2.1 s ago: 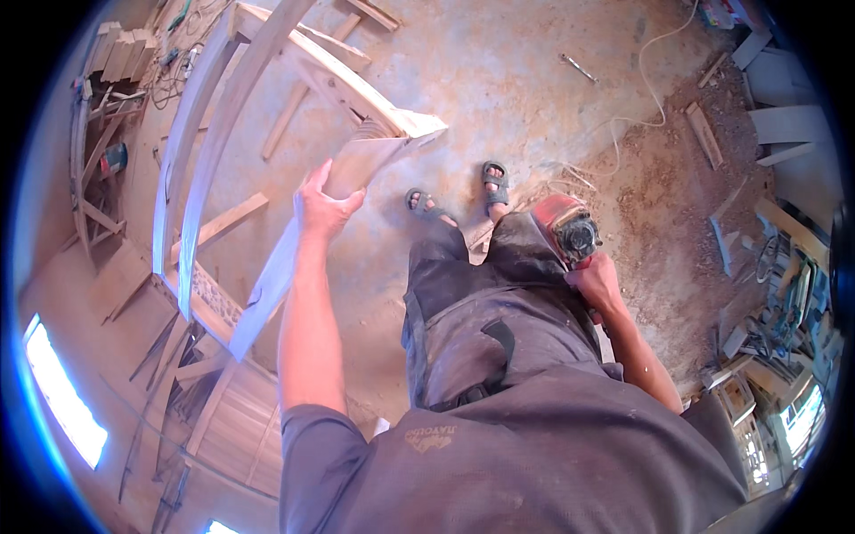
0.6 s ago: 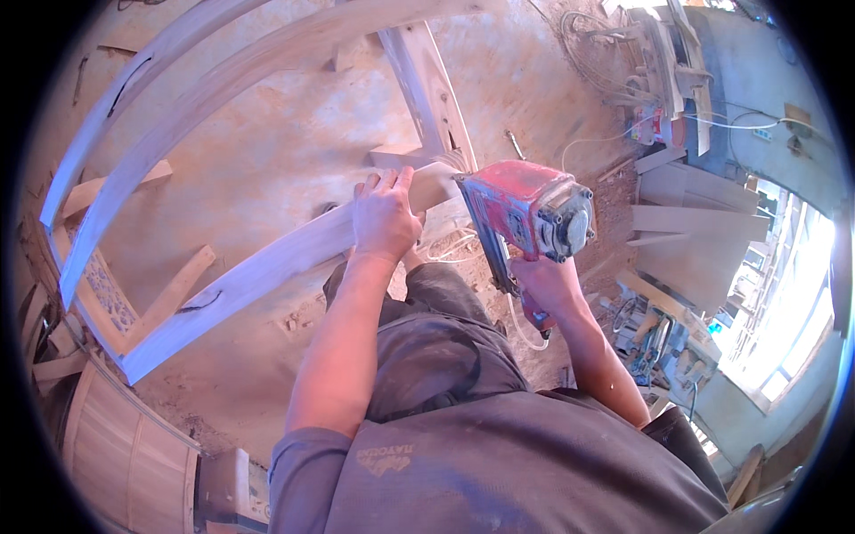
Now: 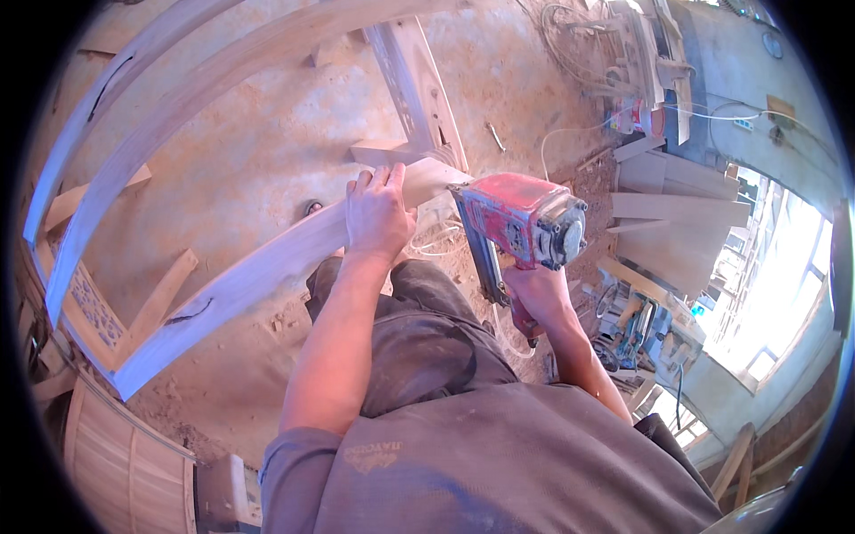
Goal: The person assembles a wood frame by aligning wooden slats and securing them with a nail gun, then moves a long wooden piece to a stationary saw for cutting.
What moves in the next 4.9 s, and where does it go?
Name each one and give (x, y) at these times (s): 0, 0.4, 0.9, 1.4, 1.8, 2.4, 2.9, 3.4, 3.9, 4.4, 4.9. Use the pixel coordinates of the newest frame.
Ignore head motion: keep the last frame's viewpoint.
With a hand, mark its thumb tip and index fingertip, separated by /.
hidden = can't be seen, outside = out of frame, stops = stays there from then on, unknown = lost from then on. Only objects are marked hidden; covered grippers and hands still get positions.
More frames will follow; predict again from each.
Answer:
red pneumatic nail gun: (517, 224) (544, 228) (449, 218) (316, 221) (214, 322) (156, 367) (125, 380) (111, 361) (124, 342) (121, 333) (91, 384)
curved wooden slat with dark crack: (274, 264) (277, 263) (200, 257) (162, 282) (163, 301) (166, 310) (174, 307) (167, 301) (168, 320) (165, 325) (168, 313)
left hand: (412, 212)/(400, 166) (412, 211)/(402, 166) (295, 207)/(278, 172) (162, 301)/(141, 274) (177, 311)/(169, 294) (184, 320)/(180, 312) (181, 311)/(187, 309) (182, 306)/(183, 303) (191, 329)/(186, 325) (189, 335)/(186, 330) (191, 318)/(188, 317)
right hand: (508, 271)/(511, 279) (525, 275)/(527, 273) (444, 266)/(440, 245) (349, 289)/(346, 267) (275, 383)/(262, 337) (223, 412)/(200, 370) (181, 410)/(164, 384) (172, 395)/(149, 367) (189, 384)/(161, 350) (187, 372)/(163, 346) (134, 399)/(131, 406)

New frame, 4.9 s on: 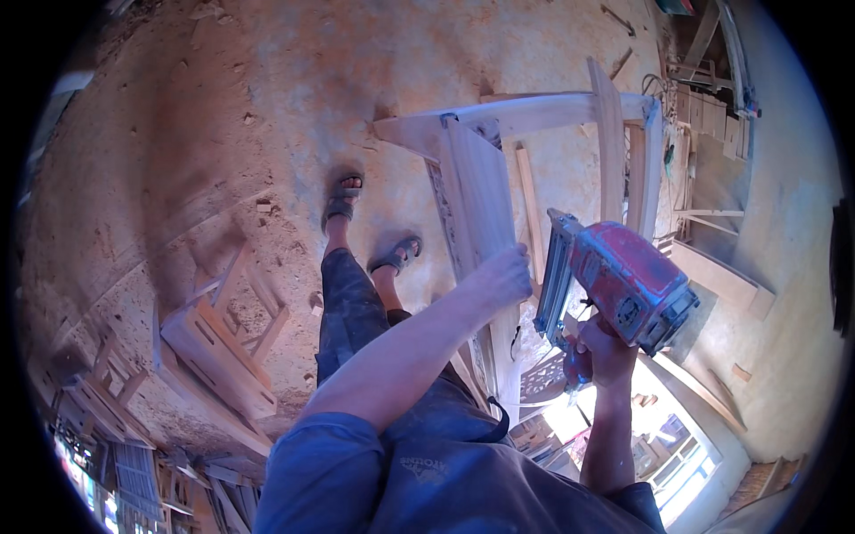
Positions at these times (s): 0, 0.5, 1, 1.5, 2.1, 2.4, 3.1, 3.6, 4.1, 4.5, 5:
red pneumatic nail gun: (621, 287) (596, 224) (589, 212) (577, 197) (589, 216) (582, 222) (631, 301) (555, 411) (441, 435) (377, 441) (383, 435)
curved wooden slat with dark crack: (492, 238) (494, 243) (496, 243) (497, 246) (488, 246) (489, 248) (482, 253) (500, 304) (495, 307) (500, 320) (501, 315)
left hand: (500, 290)/(505, 290) (503, 294)/(503, 296) (507, 289)/(504, 291) (512, 283)/(517, 285) (497, 296)/(502, 292) (499, 300)/(508, 292) (487, 301)/(503, 295) (477, 295)/(508, 288) (473, 272)/(510, 247) (483, 318)/(517, 297) (490, 313)/(513, 291)
right hand: (582, 331)/(588, 333) (577, 282)/(577, 259) (577, 267)/(576, 278) (569, 252)/(567, 259) (581, 265)/(581, 241) (569, 271)/(569, 240) (593, 342)/(596, 356) (516, 430)/(523, 425) (410, 444)/(413, 443) (359, 427)/(353, 430) (373, 416)/(366, 419)

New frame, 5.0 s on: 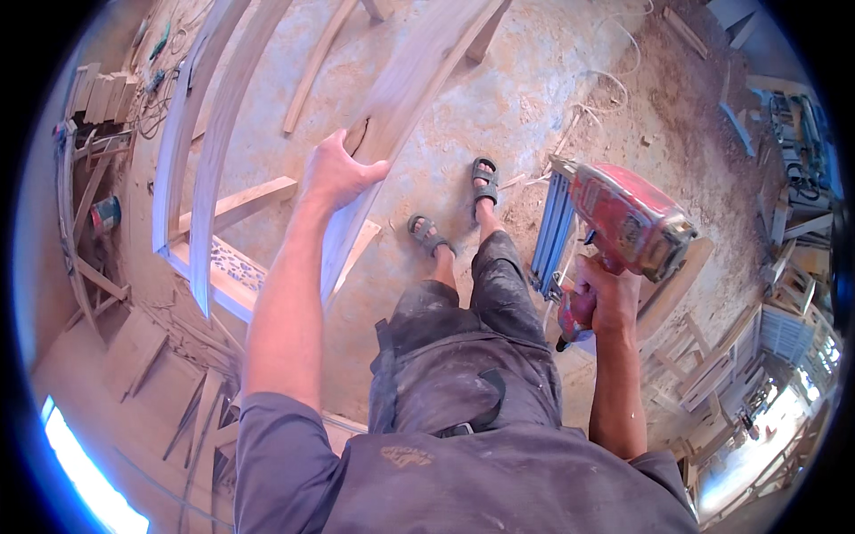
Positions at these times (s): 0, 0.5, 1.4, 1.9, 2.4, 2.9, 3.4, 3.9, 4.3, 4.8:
red pneumatic nail gun: (619, 223) (578, 228) (526, 163) (502, 108) (536, 81) (580, 12) outside outside (613, 39) (547, 192)
curved wooden slat with dark crack: (381, 127) (385, 124) (379, 108) (368, 122) (376, 121) (400, 78) (407, 58) (406, 60) (409, 60) (347, 171)
left hand: (384, 164)/(349, 137) (381, 167)/(350, 134) (384, 168)/(360, 132) (389, 169)/(375, 137) (392, 167)/(378, 130) (414, 67)/(403, 83) (408, 69)/(402, 95) (408, 78)/(402, 97) (407, 77)/(403, 97) (356, 161)/(329, 138)
right hand: (581, 259)/(587, 267) (553, 266)/(561, 276) (508, 222)/(514, 187) (507, 174)/(512, 152) (540, 151)/(562, 166) (589, 73)/(599, 75) (583, 32)/(593, 30) (598, 12)/(607, 13) (619, 89)/(628, 95) (545, 256)/(554, 260)

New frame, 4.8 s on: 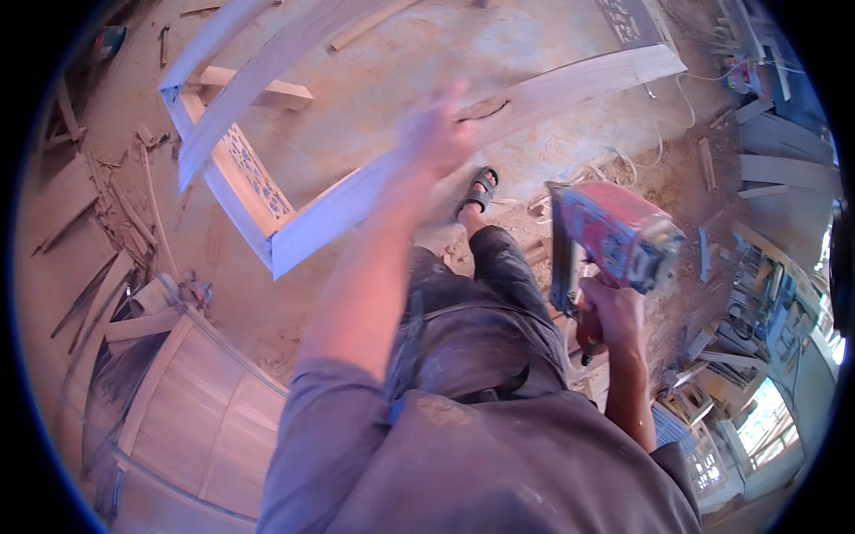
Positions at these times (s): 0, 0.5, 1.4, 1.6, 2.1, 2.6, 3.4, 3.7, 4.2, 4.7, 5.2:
red pneumatic nail gun: (609, 238) (510, 201) (531, 222) (498, 245) (393, 260) (395, 263) (350, 281) (363, 286) (328, 289) (336, 281) (350, 286)
curved wooden slat with dark crack: (474, 125) (425, 151) (418, 147) (412, 153) (364, 183) (367, 183) (359, 188) (356, 191) (346, 197) stops
left hand: (468, 120)/(455, 84) (350, 206)/(333, 184) (334, 191)/(333, 196) (338, 192)/(337, 193) (282, 254)/(276, 246) (306, 254)/(298, 237) (307, 264)/(301, 242) (303, 264)/(299, 241) (291, 264)/(296, 243) (296, 263)/(297, 242) (297, 263)/(290, 247)
right hand: (586, 280)/(590, 286) (493, 268)/(500, 248) (502, 287)/(510, 275) (471, 303)/(479, 303) (387, 317)/(397, 313) (392, 324)/(398, 316) (353, 337)/(360, 345) (360, 340)/(372, 324) (338, 337)/(344, 348) (340, 333)/(353, 329) (350, 334)/(360, 332)

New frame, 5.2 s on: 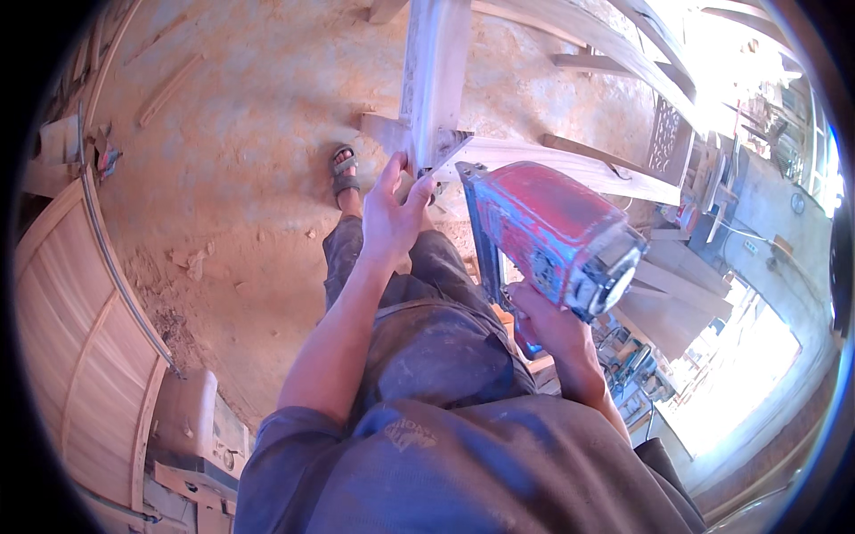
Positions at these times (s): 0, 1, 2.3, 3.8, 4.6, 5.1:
red pneumatic nail gun: (552, 240) (591, 256) (624, 244) (656, 246) (652, 233) (663, 245)
curved wooden slat with dark crack: (568, 163) (587, 173) (596, 169) (619, 173) (631, 179) (632, 178)
left hand: (428, 178)/(411, 154) (508, 155)/(509, 129) (509, 148)/(505, 132) (589, 147)/(570, 150) (611, 153)/(592, 163) (609, 153)/(587, 160)
right hand: (512, 284)/(518, 285) (562, 288)/(566, 297) (600, 273)/(600, 284) (642, 265)/(641, 267) (646, 252)/(646, 240) (657, 262)/(653, 256)

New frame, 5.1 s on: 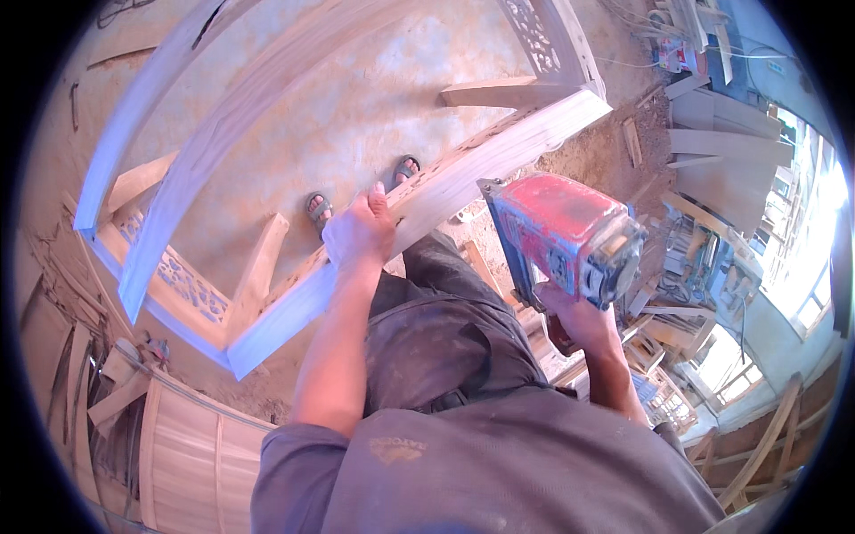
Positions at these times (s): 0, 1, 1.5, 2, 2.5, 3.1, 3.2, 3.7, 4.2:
red pneumatic nail gun: (561, 240) (587, 186) (629, 171) (628, 155) (655, 181) (612, 233) (609, 233) (614, 227) (623, 229)
curved wooden slat with dark crack: (421, 203) (438, 193) (454, 177) (455, 178) (469, 167) (497, 154) stops
left hand: (380, 188)/(370, 210) (466, 143)/(447, 162) (472, 148)/(454, 167) (476, 154)/(456, 168) (496, 140)/(481, 137) (528, 101)/(510, 91) (515, 109)/(496, 98) (493, 112)/(482, 112) (488, 130)/(477, 115)
right hand: (541, 288)/(545, 269) (582, 228)/(584, 211) (613, 212)/(620, 221) (620, 202)/(624, 199) (643, 215)/(648, 227) (606, 263)/(603, 260) (605, 263)/(602, 262) (606, 260)/(603, 254) (615, 262)/(615, 257)

